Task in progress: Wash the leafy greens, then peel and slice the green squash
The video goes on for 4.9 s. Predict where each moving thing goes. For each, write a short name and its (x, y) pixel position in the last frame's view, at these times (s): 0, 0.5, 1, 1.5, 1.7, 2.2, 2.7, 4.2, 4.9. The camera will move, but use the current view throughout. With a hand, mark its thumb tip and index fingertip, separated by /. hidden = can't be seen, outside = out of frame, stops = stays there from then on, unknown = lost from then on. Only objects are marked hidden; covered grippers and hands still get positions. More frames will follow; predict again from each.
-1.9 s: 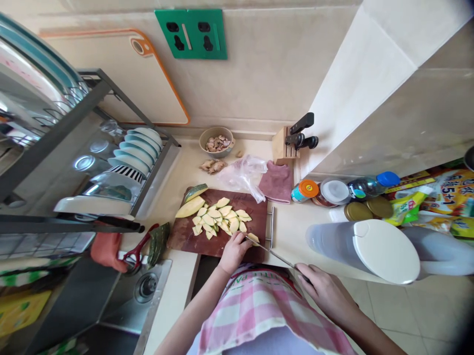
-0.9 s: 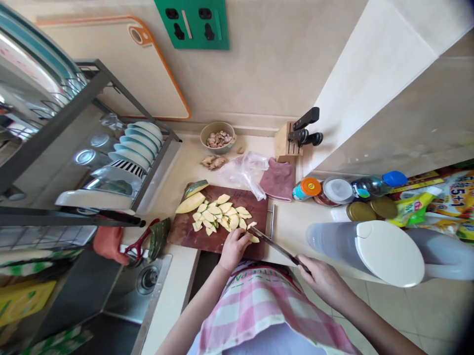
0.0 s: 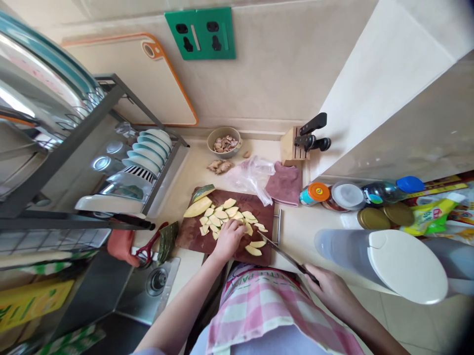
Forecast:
black-handled cleaver: (286, 256) (286, 259) (289, 256) (279, 251) (277, 248) (281, 241) (282, 242) (277, 236) (270, 234)
left hand: (243, 232)/(247, 229) (247, 233)/(248, 233) (251, 238)/(258, 234) (252, 239)/(260, 235) (252, 239)/(259, 235) (247, 210)/(249, 211) (252, 211)/(254, 215) (247, 217)/(251, 214) (252, 218)/(254, 214)
right hand: (307, 274)/(301, 277) (308, 280)/(303, 283) (308, 279)/(302, 281) (301, 273)/(297, 277) (299, 271)/(294, 269) (299, 263)/(295, 263) (298, 265)/(295, 267) (290, 259)/(286, 261) (282, 259)/(278, 260)

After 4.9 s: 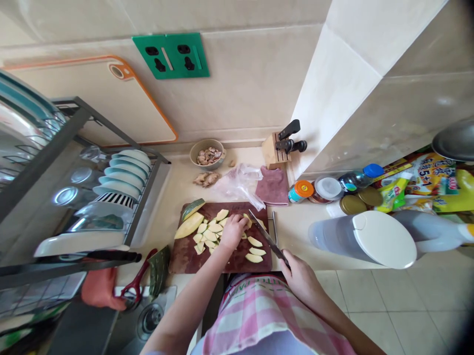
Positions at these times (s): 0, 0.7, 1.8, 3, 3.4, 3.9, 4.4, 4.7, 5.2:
left hand: (247, 225)/(248, 221) (247, 227)/(248, 219) (257, 257)/(261, 244) (190, 248)/(188, 241) (221, 217)/(220, 211) (224, 225)/(224, 221) (224, 223)/(225, 221) (224, 224)/(227, 217) (223, 226)/(228, 215)
right hand: (283, 259)/(279, 262) (275, 251)/(273, 248) (279, 248)/(277, 246) (277, 249)/(277, 247) stops

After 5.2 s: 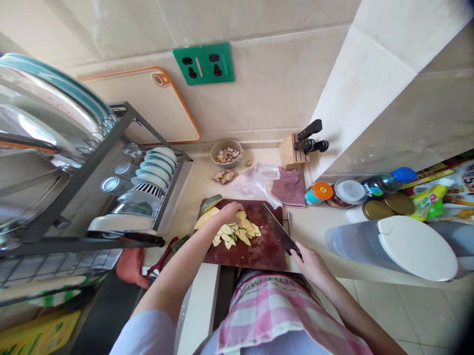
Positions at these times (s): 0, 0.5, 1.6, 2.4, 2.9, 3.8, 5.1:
black-handled cleaver: (281, 232) (280, 231) (275, 239) (279, 239) (284, 241) stops
left hand: (239, 221)/(244, 212) (251, 219)/(247, 209) (264, 233)/(268, 229) (246, 221)/(252, 215) (266, 234)/(267, 234) (238, 223)/(239, 216) (241, 217)/(245, 216)
right hand: (293, 250)/(290, 249) (292, 249)/(289, 247) (291, 264)/(287, 263) (290, 262)/(286, 260) (295, 262)/(293, 260) stops

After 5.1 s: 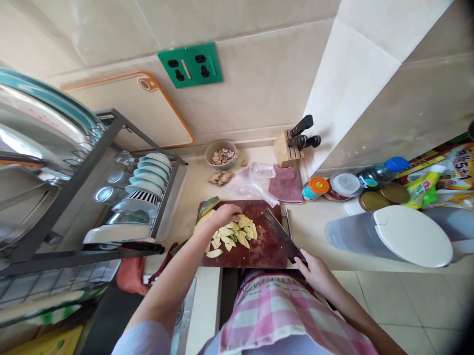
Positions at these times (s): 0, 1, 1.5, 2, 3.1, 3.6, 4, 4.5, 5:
left hand: (240, 218)/(244, 216) (245, 227)/(249, 221) (263, 227)/(266, 224) (262, 237)/(266, 232) (266, 238)/(268, 233) (267, 238)/(268, 234) (265, 238)/(265, 227) (267, 231)/(266, 232) (209, 240)/(209, 236)
right hand: (297, 257)/(293, 256) (296, 256)/(293, 257) (298, 258)/(295, 261) (302, 262)/(298, 264) (310, 266)/(306, 269) (305, 262)/(299, 261) (306, 256)/(303, 259) (305, 253)/(303, 255) (303, 254)/(303, 257)

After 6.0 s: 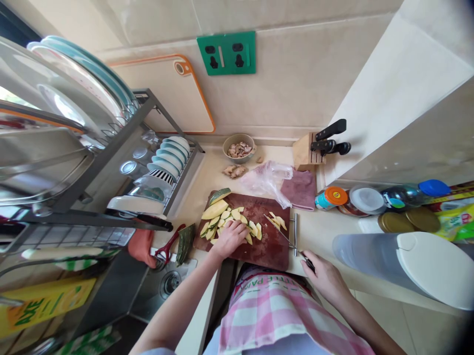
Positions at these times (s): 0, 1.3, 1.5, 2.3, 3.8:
black-handled cleaver: (287, 240) (290, 243) (291, 243) (293, 242) (276, 240)
left hand: (248, 238)/(251, 232) (243, 215)/(246, 217) (244, 216)/(248, 215) (262, 227)/(266, 223) (261, 230)/(268, 228)
right hand: (303, 260)/(300, 259) (303, 262)/(299, 260) (302, 261)/(299, 261) (308, 267)/(307, 273) (287, 267)/(283, 265)

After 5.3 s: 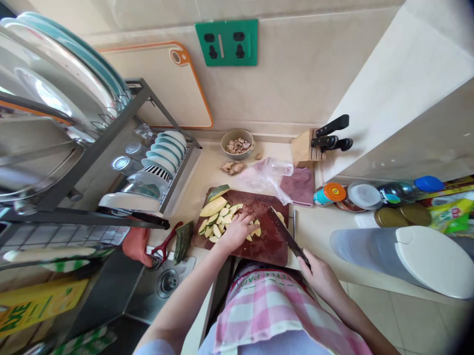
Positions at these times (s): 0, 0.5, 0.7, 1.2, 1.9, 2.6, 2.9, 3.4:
black-handled cleaver: (287, 237) (289, 235) (289, 235) (289, 236) (288, 237) (278, 231) (282, 232) (285, 234)
left hand: (253, 230)/(259, 228) (257, 227)/(256, 232) (258, 226)/(261, 228) (256, 226)/(262, 226) (266, 223)/(270, 220) (268, 223)/(269, 219) (271, 225)/(265, 214) (267, 222)/(272, 215)
right hand: (301, 258)/(298, 255) (303, 259)/(300, 262) (303, 259)/(300, 262) (304, 258)/(299, 260) (301, 260)/(296, 263) (291, 259)/(288, 259) (293, 256)/(290, 253) (293, 254)/(291, 252)

